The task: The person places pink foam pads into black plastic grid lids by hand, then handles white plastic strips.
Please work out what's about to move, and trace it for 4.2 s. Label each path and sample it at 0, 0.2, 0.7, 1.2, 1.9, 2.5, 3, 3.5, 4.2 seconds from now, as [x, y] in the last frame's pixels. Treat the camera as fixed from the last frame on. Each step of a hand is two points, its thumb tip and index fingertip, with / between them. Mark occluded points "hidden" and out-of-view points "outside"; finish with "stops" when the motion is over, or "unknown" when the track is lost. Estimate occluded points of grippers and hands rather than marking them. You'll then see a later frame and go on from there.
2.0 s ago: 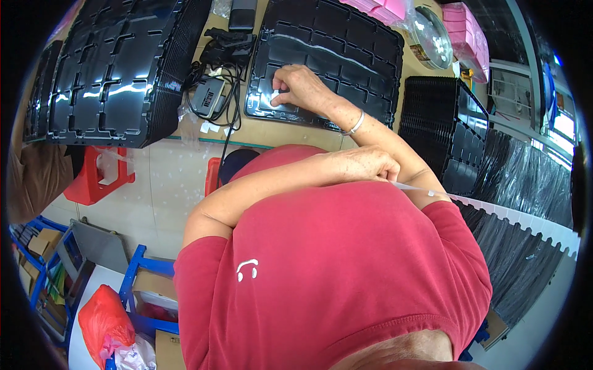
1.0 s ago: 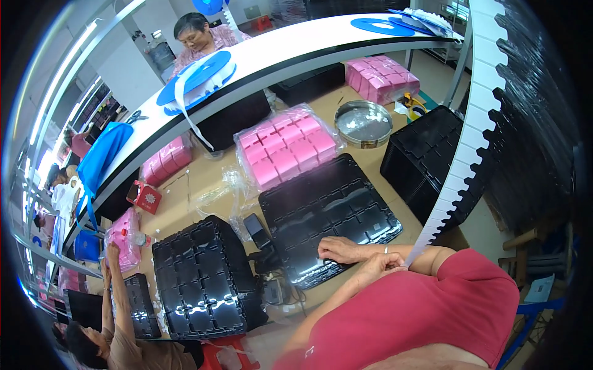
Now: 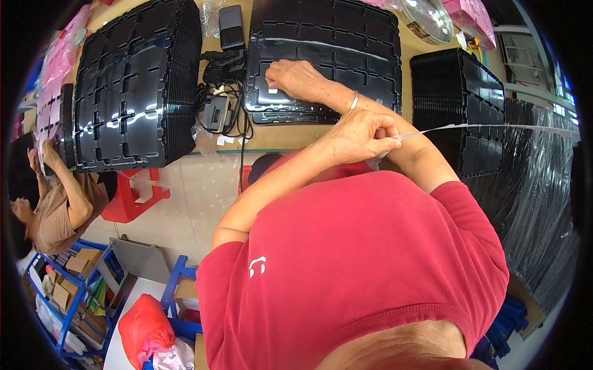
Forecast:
long white notched adhesive strip: [486, 126] [488, 142] [503, 156] [507, 163] [507, 153] [501, 157] [501, 172] [502, 160] [502, 145]
small white backing paper: [272, 90] [272, 90] [277, 91] [281, 95] [277, 100] [277, 100] [285, 102] hidden hidden
left hand: [396, 145]/[391, 144] [397, 147]/[391, 145] [400, 150]/[392, 148] [403, 160]/[396, 159] [398, 152]/[391, 150] [394, 162]/[387, 159] [401, 172]/[395, 169] [404, 168]/[397, 166] [407, 165]/[399, 161]
right hand: [270, 84]/[275, 80] [273, 83]/[277, 78] [278, 86]/[281, 83] [283, 90]/[287, 86] [277, 104]/[280, 91] [279, 98]/[281, 95] [288, 93]/[291, 91] [286, 112]/[287, 100] [287, 116]/[284, 97]

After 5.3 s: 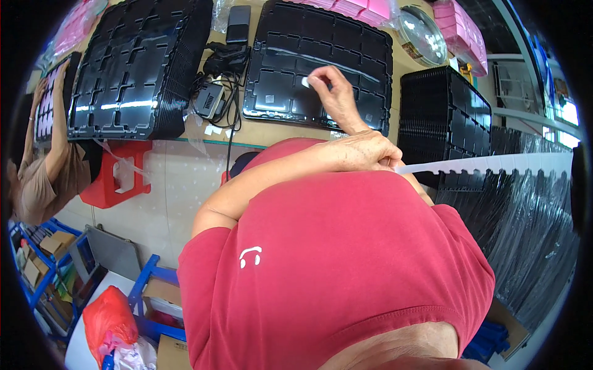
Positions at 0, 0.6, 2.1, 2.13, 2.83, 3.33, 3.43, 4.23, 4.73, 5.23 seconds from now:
long white notched adhesive strip: [486, 163] [510, 134] [494, 85] stops
pink foam grid pad: [352, 6] [352, 6] outside outside outside outside outside outside outside [344, 28]
left hand: [389, 173]/[386, 170] [411, 151]/[425, 134] [325, 7]/outside [326, 8]/outside [319, 10]/outside [327, 11]/outside [329, 12]/outside outside outside [298, 66]/[300, 59]
right hand: [312, 80]/[314, 79] [389, 194]/[388, 192] [345, 3]/[345, 1] [346, 1]/[345, 1] outside [351, 14]/[350, 1] [353, 14]/[353, 2] outside outside [361, 87]/[359, 79]

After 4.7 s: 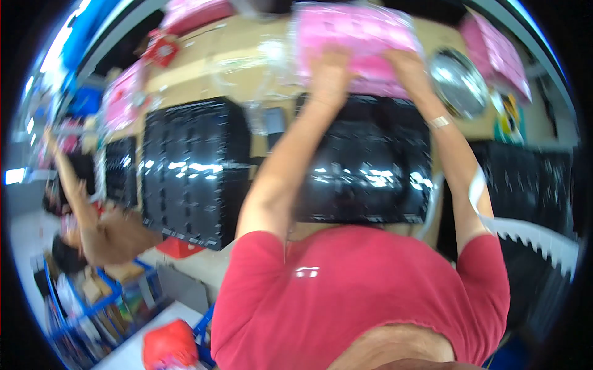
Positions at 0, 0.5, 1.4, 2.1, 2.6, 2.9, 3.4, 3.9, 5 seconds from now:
pink foam grid pad: [357, 42] [371, 125] [365, 155] [365, 155] [362, 152] [360, 151] [363, 156] stops
left hand: [354, 70]/[348, 51] [335, 173]/[336, 167] [316, 197]/[319, 190] [316, 192]/[318, 184] [317, 190]/[319, 184] [318, 189]/[319, 184] [315, 196]/[319, 187] [338, 212]/[347, 191] [330, 228]/[336, 209]
right hand: [389, 60]/[383, 53] [397, 182]/[394, 175] [391, 195]/[392, 191] [374, 208]/[382, 188] [387, 200]/[389, 185] [397, 192]/[399, 182] [384, 214]/[396, 195] [388, 215]/[399, 197] unknown

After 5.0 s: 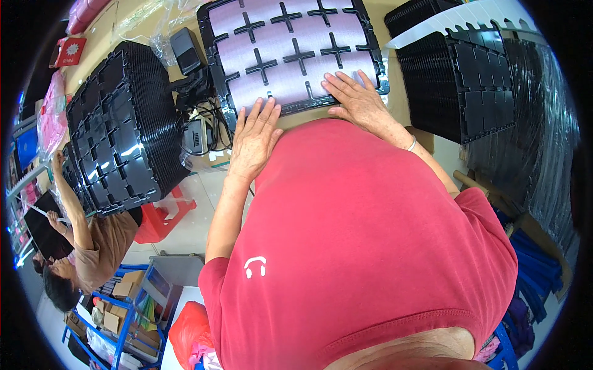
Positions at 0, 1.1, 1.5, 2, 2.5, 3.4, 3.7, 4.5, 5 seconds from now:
left hand: [280, 130]/[279, 106] [285, 105]/[262, 82] [288, 102]/[256, 83] [283, 105]/[249, 85] [267, 119]/[242, 93] [273, 118]/[258, 90] [287, 75]/[268, 51] [287, 67]/[267, 47] [285, 64]/[267, 45]

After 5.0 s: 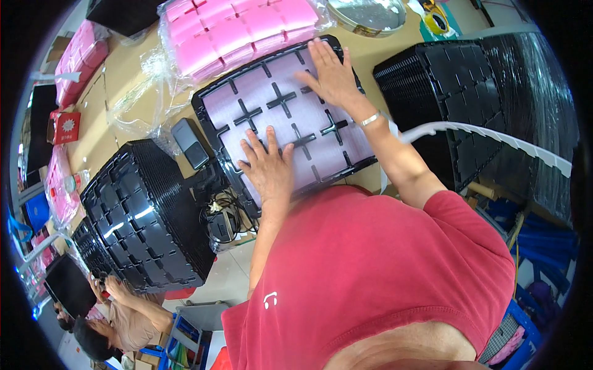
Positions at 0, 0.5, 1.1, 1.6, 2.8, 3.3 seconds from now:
left hand: [287, 145]/[266, 127] [287, 129]/[268, 108] [263, 104]/[251, 86] [263, 126]/[248, 102] [222, 110]/[204, 102] [227, 105]/[213, 97]
right hand: [295, 73]/[315, 44] [274, 103]/[281, 70] [275, 104]/[281, 72] unknown

